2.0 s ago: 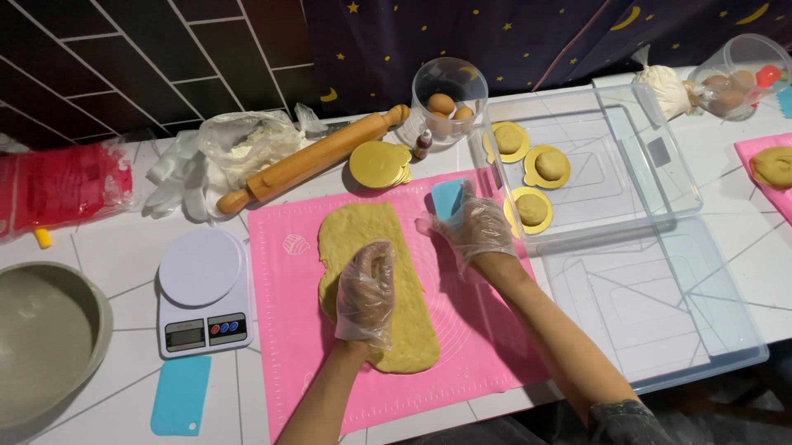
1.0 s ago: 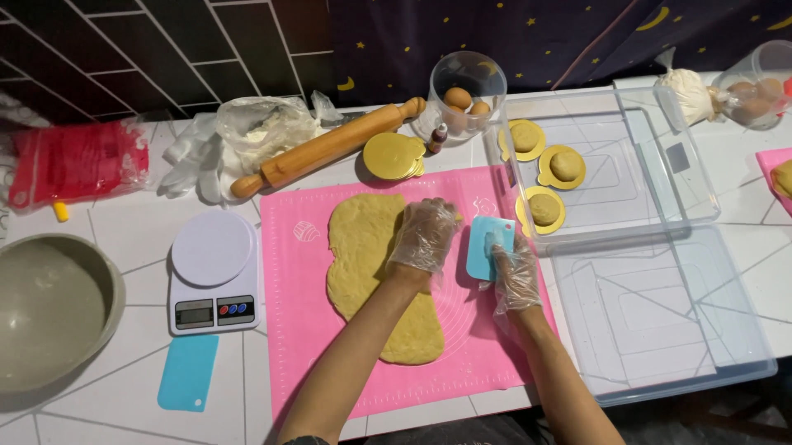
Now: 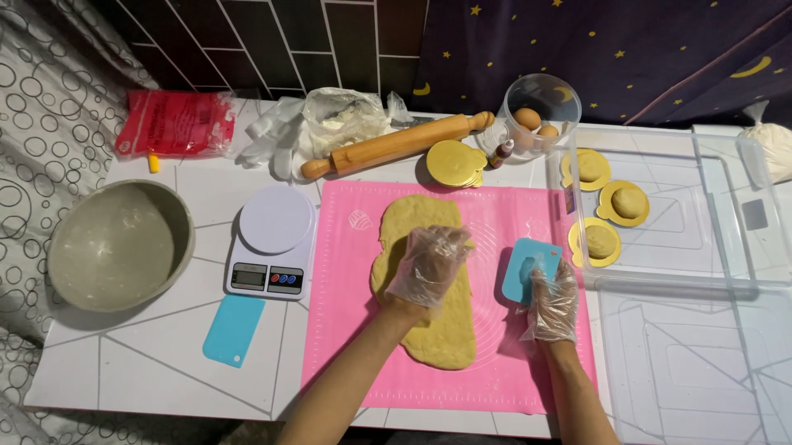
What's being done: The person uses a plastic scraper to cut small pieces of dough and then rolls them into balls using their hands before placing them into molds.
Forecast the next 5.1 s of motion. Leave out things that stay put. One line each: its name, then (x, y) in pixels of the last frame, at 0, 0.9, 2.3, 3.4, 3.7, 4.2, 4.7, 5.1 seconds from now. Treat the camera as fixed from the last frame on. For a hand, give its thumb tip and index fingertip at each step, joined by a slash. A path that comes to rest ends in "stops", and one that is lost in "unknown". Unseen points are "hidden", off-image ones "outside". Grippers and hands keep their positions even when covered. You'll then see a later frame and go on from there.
blue plastic scraper: (531, 271) (530, 274) (530, 274) (528, 276) (528, 278) (471, 217) (449, 206) (434, 211)
small wedge of dough: (468, 244) (474, 240) (468, 236) (312, 215) (270, 209) stops
left hand: (461, 251)/(462, 236) (308, 299)/(269, 284) (481, 241)/(474, 233) (306, 209)/(287, 189) (439, 249)/(436, 214) (431, 231)/(441, 200) (409, 224)/(429, 201) (407, 224)/(425, 198)
right hand: (525, 268)/(540, 254) (523, 270)/(538, 255) (525, 270)/(542, 255) (526, 272)/(557, 247) (526, 265)/(540, 251) (471, 201)/(479, 196) (452, 194)/(469, 177) (442, 212)/(452, 167)

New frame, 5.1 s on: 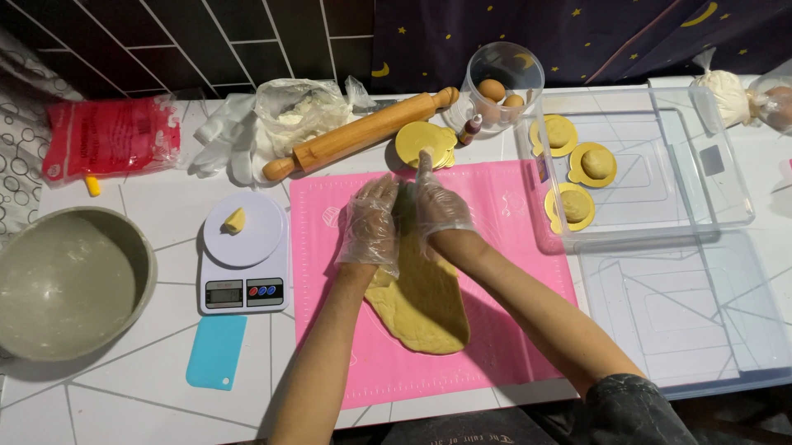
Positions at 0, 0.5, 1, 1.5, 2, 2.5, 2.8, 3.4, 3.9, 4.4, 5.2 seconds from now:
blue plastic scraper: (408, 200) (417, 193) (411, 192) (417, 199) (424, 231) (422, 244) (420, 222) (423, 240) (433, 266) (431, 267) (427, 296)
left hand: (381, 214)/(397, 186) (395, 200)/(393, 181) (391, 194)/(393, 174) (405, 205)/(402, 181) (402, 206)/(402, 181) stops
right hand: (416, 200)/(421, 152) (412, 174)/(427, 167) (416, 209)/(424, 159) (413, 228)/(421, 180) (428, 237)/(438, 190) (430, 269)/(439, 212) (424, 260)/(436, 203) (418, 292)/(433, 231) (436, 316)/(453, 252) (419, 307)/(435, 238) (452, 306)/(427, 285)

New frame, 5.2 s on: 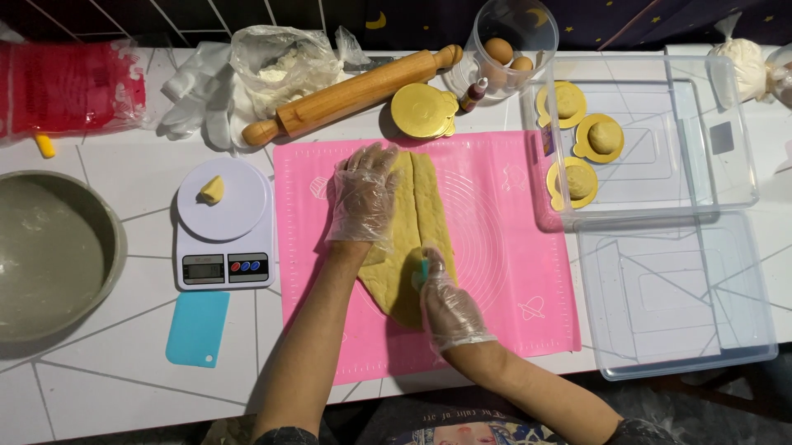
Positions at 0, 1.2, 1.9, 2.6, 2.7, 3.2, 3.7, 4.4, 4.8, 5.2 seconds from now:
blue plastic scraper: (423, 272) (428, 287) (435, 276) (439, 270) (439, 266) (498, 246) (454, 189) (408, 163) (480, 213) (509, 230)
left hand: (395, 173)/(396, 147) (396, 171)/(396, 145) (397, 173)/(400, 148) (434, 194)/(418, 150) (438, 191)/(418, 153) (422, 184)/(423, 150) (404, 159)/(401, 145) (390, 162)/(386, 158) (411, 170)/(402, 145) (447, 192)/(425, 159)
right hand: (448, 282)/(423, 260) (460, 299)/(429, 273) (437, 291)/(426, 285) (458, 278)/(456, 251) (457, 279)/(457, 255) (499, 252)/(498, 247) (450, 197)/(461, 179) (409, 174)/(423, 135) (478, 218)/(490, 168) (508, 234)/(521, 196)

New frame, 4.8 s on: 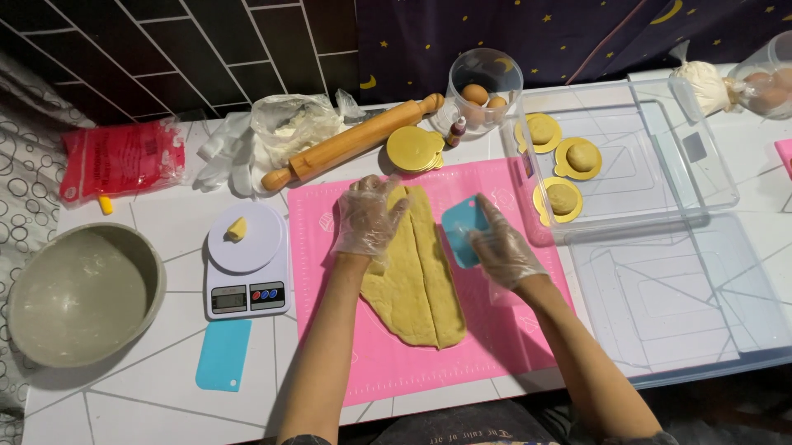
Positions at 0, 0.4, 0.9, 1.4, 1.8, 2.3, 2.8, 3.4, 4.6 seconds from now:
blue plastic scraper: (465, 231) (499, 248) (500, 246) (491, 248) (436, 251) (427, 253) (425, 253) (427, 254) (499, 260)
flat strip of dough: (423, 221) (429, 227) (431, 230) (436, 220) (429, 220) (426, 217) (426, 216) (426, 218) (458, 180)
left hand: (404, 201)/(395, 182) (438, 218)/(417, 191) (445, 214)/(434, 203) (459, 217)/(451, 196) (439, 210)/(429, 193) (444, 211)/(434, 192) (440, 209)/(431, 190) (439, 206)/(430, 189) (474, 184)/(469, 164)
right hand: (463, 235)/(471, 192) (498, 251)/(508, 216) (504, 250)/(514, 215) (486, 253)/(492, 237) (451, 248)/(452, 250) (442, 262)/(453, 249) (435, 259)/(446, 259) (436, 268)/(441, 263) (486, 253)/(501, 246)

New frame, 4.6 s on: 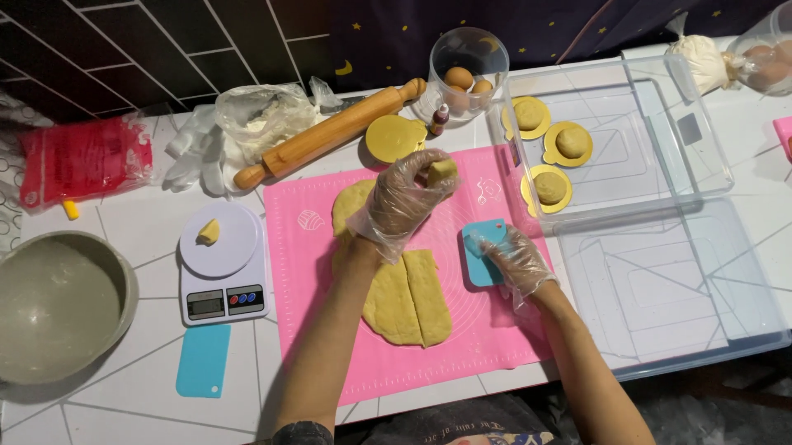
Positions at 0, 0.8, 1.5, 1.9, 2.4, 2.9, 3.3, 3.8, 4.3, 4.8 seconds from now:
blue plastic scraper: (486, 252) (488, 249) (474, 204) (472, 184) (478, 185) (422, 189) (420, 192) (432, 207) (448, 233) (461, 230)
flat strip of dough: (441, 173) (452, 189) (441, 194) (439, 196) (435, 198) (458, 184) (456, 184) (445, 192) stops
small square piece of dough: hidden hidden hidden hidden hidden hidden hidden (411, 208) (418, 215) (431, 218)
left hand: (458, 176)/(452, 155) (434, 205)/(429, 185) (440, 215)/(424, 195) (428, 208)/(417, 190) (397, 215)/(392, 200) (406, 214)/(404, 199) (410, 218)/(407, 209) (409, 214)/(397, 196) (424, 224)/(416, 211) (435, 233)/(430, 219)
right hand: (473, 246)/(490, 237) (480, 240)/(495, 238) (464, 195)/(483, 183) (461, 179)/(482, 167) (470, 178)/(490, 164) (421, 197)/(426, 184) (425, 202)/(433, 194) (447, 218)/(431, 202) (438, 235)/(454, 221) (446, 229)/(462, 224)

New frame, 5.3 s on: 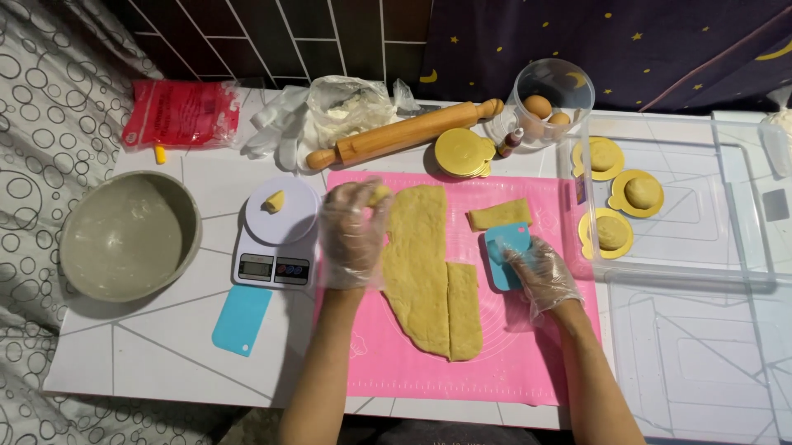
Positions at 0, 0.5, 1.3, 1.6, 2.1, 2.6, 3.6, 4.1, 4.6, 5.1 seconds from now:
blue plastic scraper: (509, 256) (508, 255) (521, 247) (530, 233) (498, 214) (489, 198) (517, 256) stops
flat strip of dough: (499, 215) (499, 215) (501, 212) (496, 214) (482, 218) (490, 217) (506, 214) stops
small square piece of dough: (379, 195) (281, 207) (285, 216) stops
tiny chunk of dough: hidden hidden hidden hidden hidden hidden (343, 192) (320, 195) (297, 198) (297, 198)
left hand: (390, 197)/(381, 183) (286, 206)/(274, 199) (488, 230)/(480, 209) (476, 229)/(473, 218) (476, 225)/(472, 217) (464, 233)/(467, 222) (356, 195)/(343, 186) (322, 199)/(314, 183) (469, 228)/(462, 203) (478, 222)/(473, 203)
right hand: (491, 249)/(509, 252) (497, 246)/(513, 246) (504, 238)/(516, 239) (514, 225)/(532, 221) (503, 221)/(512, 218) (493, 206)/(498, 207) (515, 247)/(526, 251) stops

